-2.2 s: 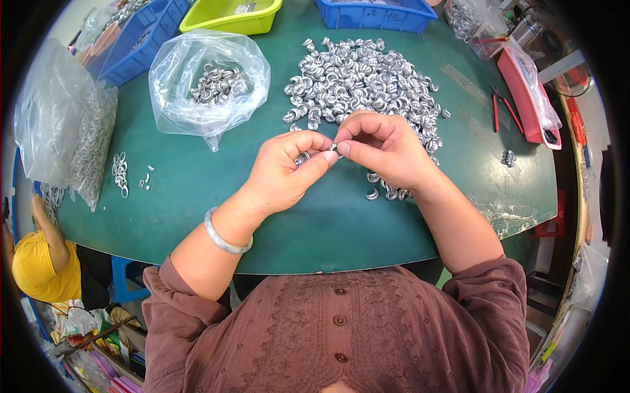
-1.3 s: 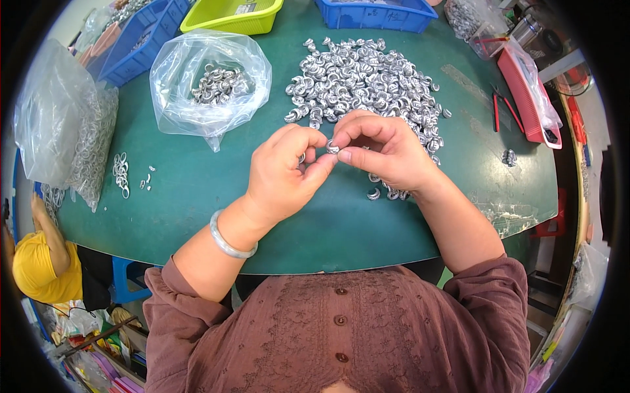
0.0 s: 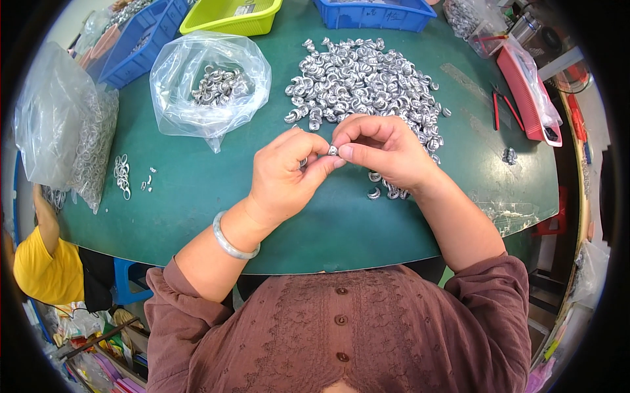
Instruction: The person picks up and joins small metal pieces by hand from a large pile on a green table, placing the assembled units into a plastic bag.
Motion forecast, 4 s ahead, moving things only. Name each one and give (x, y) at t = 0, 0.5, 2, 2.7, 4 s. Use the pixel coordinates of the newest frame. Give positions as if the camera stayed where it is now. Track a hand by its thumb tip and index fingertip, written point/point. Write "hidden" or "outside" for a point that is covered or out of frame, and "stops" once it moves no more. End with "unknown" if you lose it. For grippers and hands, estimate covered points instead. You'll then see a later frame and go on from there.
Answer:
left hand: (336, 159)/(325, 154) (330, 154)/(325, 148) stops
right hand: (344, 149)/(339, 149) (345, 146)/(342, 144) (343, 144)/(327, 134) (342, 143)/(326, 139) (341, 149)/(336, 129)

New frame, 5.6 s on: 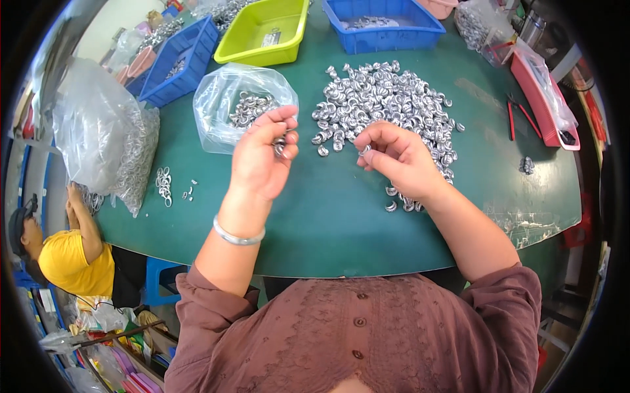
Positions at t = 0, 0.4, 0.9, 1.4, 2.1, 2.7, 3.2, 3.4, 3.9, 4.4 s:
small curved silver metal piece: (365, 151) (358, 145) (354, 153) (353, 155) (361, 142) (369, 136) (384, 103) (392, 47) hidden hidden
left hand: (283, 123)/(293, 109) (239, 88)/(242, 79) (340, 158)/(347, 163) (345, 154)/(349, 162) (347, 149)/(356, 154) (342, 147)/(345, 154) (350, 152)/(349, 158) (359, 159)/(356, 163) (361, 163)/(358, 164) (371, 183)/(367, 184)
right hand: (369, 156)/(358, 144) (364, 146)/(353, 128) (363, 159)/(356, 130) (362, 163)/(351, 140) (369, 149)/(361, 125) (379, 131)/(369, 130) (389, 98)/(385, 95) (391, 42)/(393, 46) (377, 1)/outside (376, 8)/(375, 5)

